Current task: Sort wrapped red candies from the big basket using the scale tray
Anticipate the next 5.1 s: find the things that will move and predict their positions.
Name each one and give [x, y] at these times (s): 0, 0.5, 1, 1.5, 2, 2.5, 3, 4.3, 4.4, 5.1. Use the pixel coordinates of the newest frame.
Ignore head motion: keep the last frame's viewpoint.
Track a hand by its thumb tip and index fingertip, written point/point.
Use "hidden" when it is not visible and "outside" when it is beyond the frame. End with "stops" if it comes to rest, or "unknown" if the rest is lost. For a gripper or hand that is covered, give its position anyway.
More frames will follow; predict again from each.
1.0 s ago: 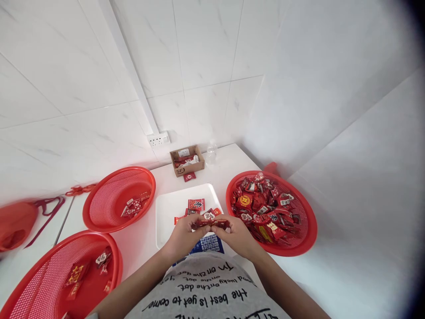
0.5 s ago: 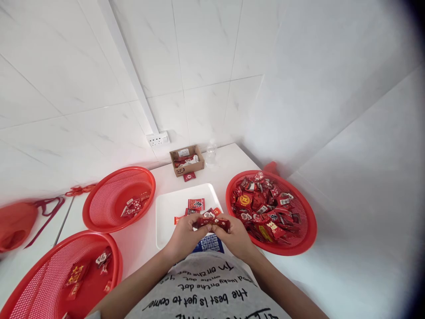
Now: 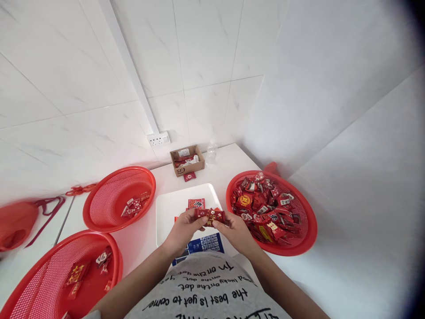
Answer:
left hand: [208, 217]/[211, 215] [211, 221]/[208, 222] [211, 220]/[212, 220] [213, 222]/[215, 226] [212, 220]/[211, 226] [212, 221]/[212, 229] [210, 219]/[209, 227] [216, 223]/[216, 233] stops
right hand: [213, 221]/[209, 218] [213, 223]/[209, 221] [212, 219]/[208, 220] [211, 222]/[207, 232] [213, 221]/[217, 235] [212, 220]/[214, 233] [215, 219]/[217, 235] [213, 220]/[218, 242] [213, 220]/[217, 241] [218, 216]/[224, 236]

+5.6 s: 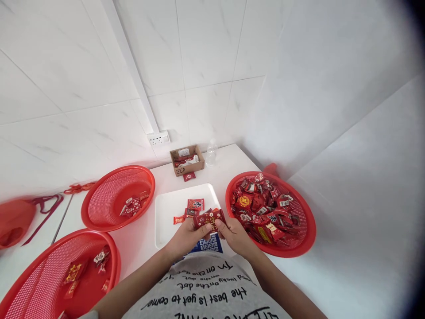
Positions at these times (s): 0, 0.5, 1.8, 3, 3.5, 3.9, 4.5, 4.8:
dark red candy packets with gold lettering: [209, 219] [210, 223] [211, 222] [212, 225] [211, 225] [211, 225] [212, 229] [212, 229]
left hand: [213, 223]/[214, 231] [213, 225]/[216, 232] [208, 219]/[209, 231] [212, 224]/[212, 234] [211, 220]/[213, 228] [212, 219]/[217, 221] [221, 232]/[224, 234] [218, 228]/[223, 235]
right hand: [216, 219]/[220, 235] [214, 221]/[214, 234] [213, 221]/[206, 224] [213, 224]/[209, 228] [210, 225]/[204, 228] [214, 219]/[210, 227] [215, 216]/[219, 231] [216, 216]/[220, 230]

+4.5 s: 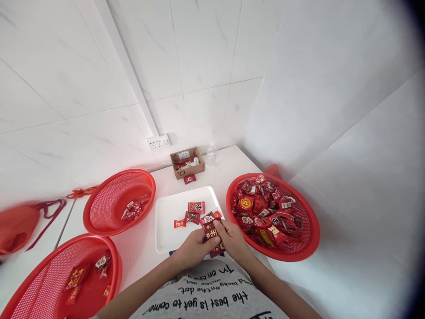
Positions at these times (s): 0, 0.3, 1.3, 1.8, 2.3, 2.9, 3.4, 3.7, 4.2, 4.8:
dark red candy packets with gold lettering: [212, 234] [212, 234] [208, 224] [209, 228] [210, 229] [209, 223] [211, 225] stops
left hand: [220, 237]/[224, 238] [217, 233]/[223, 240] [211, 225]/[212, 236] [215, 229]/[218, 237] [216, 233]/[219, 239] [213, 229]/[208, 243] [213, 229]/[209, 247] [209, 229]/[209, 246] [217, 240]/[215, 244] [216, 235]/[214, 247]
right hand: [215, 221]/[219, 235] [215, 221]/[220, 235] [212, 224]/[211, 236] [212, 223]/[213, 235] [212, 224]/[213, 237] [212, 229]/[206, 239] [209, 231]/[206, 247] [210, 228]/[209, 245] [212, 228]/[210, 242] [215, 230]/[211, 250]

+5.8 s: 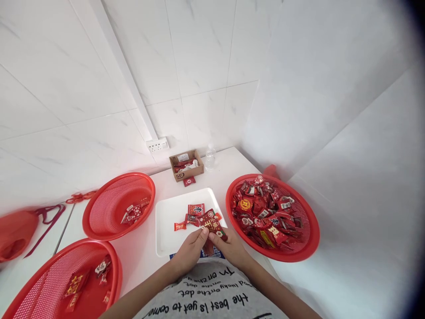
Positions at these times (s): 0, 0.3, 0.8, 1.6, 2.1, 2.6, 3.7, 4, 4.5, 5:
dark red candy packets with gold lettering: [212, 226] [212, 225] [211, 233] [210, 233] [210, 229] [211, 234] [201, 232] [192, 241] [185, 262] [177, 260]
left hand: [208, 228]/[211, 247] [208, 228]/[210, 247] [203, 222]/[208, 228] [214, 232]/[214, 241] [213, 226]/[214, 237] [211, 227]/[212, 244] [206, 230]/[208, 240] [195, 239]/[199, 248] [183, 256]/[186, 269] [175, 261]/[179, 279]
right hand: [209, 232]/[211, 246] [207, 235]/[210, 248] [206, 243]/[213, 251] [213, 228]/[209, 241] [211, 231]/[211, 247] [211, 231]/[212, 249] [204, 228]/[202, 242] [196, 238]/[195, 251] [190, 249]/[196, 271] [174, 259]/[182, 278]

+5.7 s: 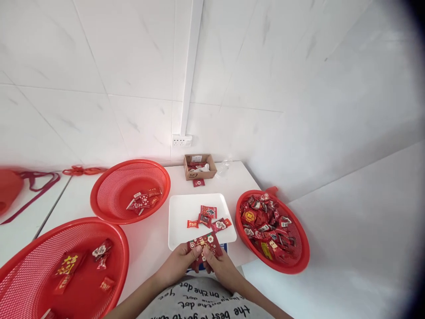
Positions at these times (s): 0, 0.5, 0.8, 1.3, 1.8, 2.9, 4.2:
dark red candy packets with gold lettering: [204, 245] [235, 239] [241, 231] [233, 229] [228, 232] stops
left hand: [204, 245]/[210, 264] [235, 232]/[241, 242] [247, 229]/[246, 242] [239, 227]/[239, 235] [236, 228]/[240, 241] [227, 225]/[227, 234] [228, 228]/[223, 235]
right hand: [204, 246]/[203, 263] [237, 232]/[238, 248] [246, 224]/[247, 240] [238, 223]/[238, 239] [232, 229]/[232, 245] [229, 226]/[220, 226] [226, 232]/[223, 233]

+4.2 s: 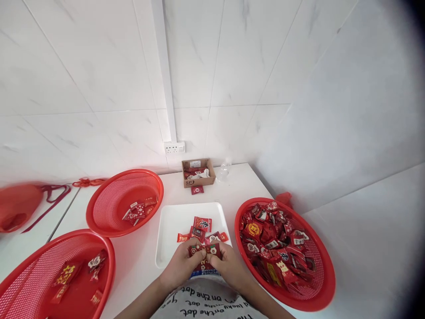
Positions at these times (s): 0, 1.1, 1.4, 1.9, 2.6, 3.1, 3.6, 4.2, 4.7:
dark red candy packets with gold lettering: [205, 254] [204, 247] [204, 249] [206, 245] [208, 254] [206, 252] [209, 256] [206, 248] [208, 252]
left hand: [206, 250]/[202, 258] [203, 241]/[201, 248] [203, 240]/[204, 248] [202, 238]/[204, 249] [206, 244]/[204, 254] [205, 244]/[203, 254] [214, 255]/[216, 259] [208, 242]/[212, 252] [211, 247]/[220, 253]
right hand: [206, 254]/[203, 254] [207, 249]/[202, 249] [206, 248]/[206, 258] [210, 245]/[208, 254] [205, 253]/[204, 264] [206, 250]/[200, 254] [212, 246]/[207, 259] [209, 248]/[215, 265] [209, 250]/[207, 262]

